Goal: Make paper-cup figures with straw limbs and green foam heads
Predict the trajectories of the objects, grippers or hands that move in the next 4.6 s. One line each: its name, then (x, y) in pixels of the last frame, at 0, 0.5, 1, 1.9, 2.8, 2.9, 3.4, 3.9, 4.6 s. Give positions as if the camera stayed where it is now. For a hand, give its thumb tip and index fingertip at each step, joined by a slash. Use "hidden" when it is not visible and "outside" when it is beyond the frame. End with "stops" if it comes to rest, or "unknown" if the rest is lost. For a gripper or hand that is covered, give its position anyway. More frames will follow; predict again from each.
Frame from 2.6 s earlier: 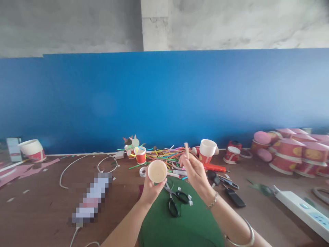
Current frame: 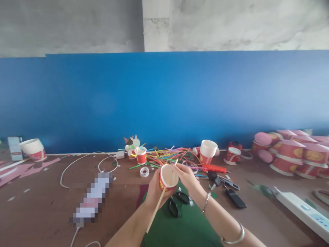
red and white paper cup: (168, 178) (161, 173) (154, 169) (162, 172) (152, 168) (153, 168) (165, 176) (167, 179) (158, 171)
wooden chopstick: (161, 197) (161, 184) (168, 205) (180, 209) (212, 191) (206, 175) (186, 177) (190, 177) (189, 193)
right hand: (171, 164)/(169, 169) (159, 189)/(156, 187) (160, 196)/(160, 202) (165, 180)/(160, 178) (188, 174)/(183, 171) (186, 171)/(181, 172) (167, 185)/(168, 181) (169, 189)/(173, 196) (175, 192)/(178, 195)

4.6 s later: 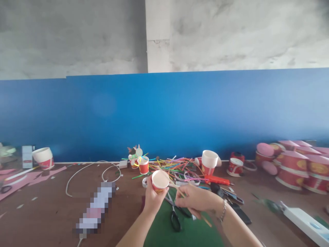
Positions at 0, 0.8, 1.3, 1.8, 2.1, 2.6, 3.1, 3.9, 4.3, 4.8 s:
red and white paper cup: (160, 182) (160, 182) (160, 183) (169, 192) (163, 185) (176, 192) (165, 189) (159, 182) (165, 187) (166, 190)
wooden chopstick: (190, 204) (187, 204) (183, 204) (180, 201) (168, 188) (175, 195) (180, 179) (201, 166) (194, 191) (193, 194)
left hand: (166, 187)/(157, 175) (165, 187)/(158, 176) (165, 188)/(159, 177) (171, 195)/(170, 185) (171, 192)/(163, 179) (184, 210)/(172, 183) (174, 194)/(170, 183) (154, 177)/(165, 181) (159, 180)/(172, 187) (161, 182)/(174, 193)
right hand: (176, 203)/(180, 206) (173, 192)/(178, 211) (171, 194)/(176, 209) (170, 189)/(172, 200) (177, 176)/(182, 197) (176, 175)/(177, 181) (188, 167)/(190, 173) (210, 158)/(208, 165) (175, 175)/(174, 176) (175, 187)/(176, 190)

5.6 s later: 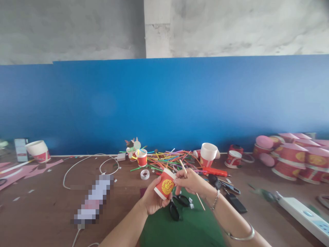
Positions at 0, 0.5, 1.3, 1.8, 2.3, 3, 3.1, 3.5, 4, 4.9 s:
red and white paper cup: (166, 184) (165, 182) (166, 183) (167, 185) (169, 187) (169, 187) (169, 187) (166, 184) (165, 183) (161, 175)
wooden chopstick: (193, 186) (190, 186) (190, 187) (194, 183) (195, 185) (195, 187) (196, 187) (195, 184) (191, 190) (184, 173)
left hand: (161, 175)/(172, 185) (161, 175)/(171, 182) (161, 176)/(172, 183) (162, 176)/(173, 188) (164, 177)/(175, 191) (164, 178)/(175, 192) (165, 179)/(175, 193) (161, 176)/(173, 187) (160, 176)/(172, 186) (162, 176)/(163, 171)
right hand: (173, 181)/(178, 184) (170, 181)/(174, 181) (176, 182)/(175, 183) (178, 184)/(183, 185) (182, 186)/(186, 188) (181, 188)/(183, 191) (182, 189)/(184, 191) (178, 182)/(176, 184) (172, 179)/(175, 181) (177, 164)/(177, 172)

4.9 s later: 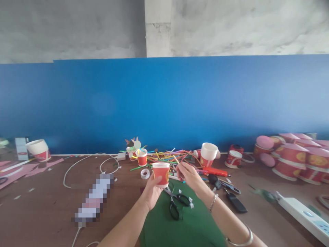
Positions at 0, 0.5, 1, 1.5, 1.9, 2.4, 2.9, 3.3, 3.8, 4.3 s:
red and white paper cup: (161, 174) (163, 176) (164, 178) (166, 180) (166, 180) (167, 181) (167, 180) (165, 179) (154, 172) (157, 170)
wooden chopstick: (184, 173) (212, 178) (195, 158) (184, 172) (183, 174) (181, 177) (177, 180) (176, 177) (157, 173) (169, 185)
left hand: (162, 176)/(163, 171) (170, 184)/(159, 170) (172, 185)/(161, 169) (175, 186)/(164, 170) (174, 185)/(165, 170) (174, 185)/(165, 171) (174, 187)/(167, 172) (170, 184)/(160, 170) (165, 176)/(161, 169) (160, 170)/(163, 173)
right hand: (178, 163)/(177, 171) (198, 154)/(191, 154) (181, 164)/(180, 169) (175, 169)/(177, 179) (175, 172)/(176, 180) (173, 175)/(173, 182) (168, 181)/(166, 185) (181, 176)/(179, 183) (179, 171)/(171, 166) (168, 184)/(163, 188)

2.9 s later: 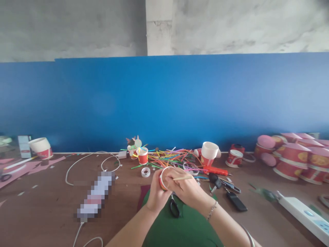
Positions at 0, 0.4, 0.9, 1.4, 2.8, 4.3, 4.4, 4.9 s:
red and white paper cup: (168, 179) (165, 178) (155, 171) (158, 169) (146, 168) (160, 170) (160, 170) (162, 172)
wooden chopstick: (178, 179) (176, 175) (158, 172) (169, 184) (176, 204) (174, 171) (173, 169) (172, 167)
left hand: (175, 186)/(167, 171) (170, 182)/(161, 169) (165, 175)/(162, 168) (161, 169)/(164, 172) (146, 165)/(153, 168) (157, 169)/(172, 172) stops
right hand: (168, 179)/(166, 184) (182, 175)/(180, 181) (179, 170)/(171, 165) (168, 182)/(164, 187) (177, 204)/(183, 212) (166, 178)/(172, 181) (168, 177)/(173, 177) (168, 180)/(169, 168)

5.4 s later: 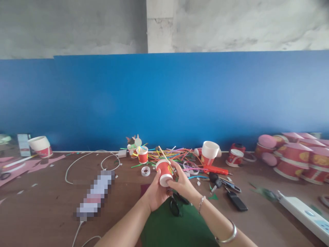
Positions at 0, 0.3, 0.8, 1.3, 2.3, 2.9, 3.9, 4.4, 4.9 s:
red and white paper cup: (164, 172) (164, 173) (166, 175) (167, 176) (166, 176) (172, 171) (173, 172) (173, 174) (173, 171)
left hand: (161, 168)/(172, 176) (161, 168)/(172, 176) (163, 171)/(172, 178) (166, 172)/(175, 180) (161, 170)/(171, 180) (165, 178)/(167, 172) (167, 179)/(169, 175) (168, 179)/(168, 176) (166, 176)/(167, 171)
right hand: (170, 182)/(170, 161) (171, 183)/(170, 160) (172, 185)/(170, 158) (174, 186)/(169, 159) (172, 185)/(170, 160) (173, 177)/(177, 156) stops

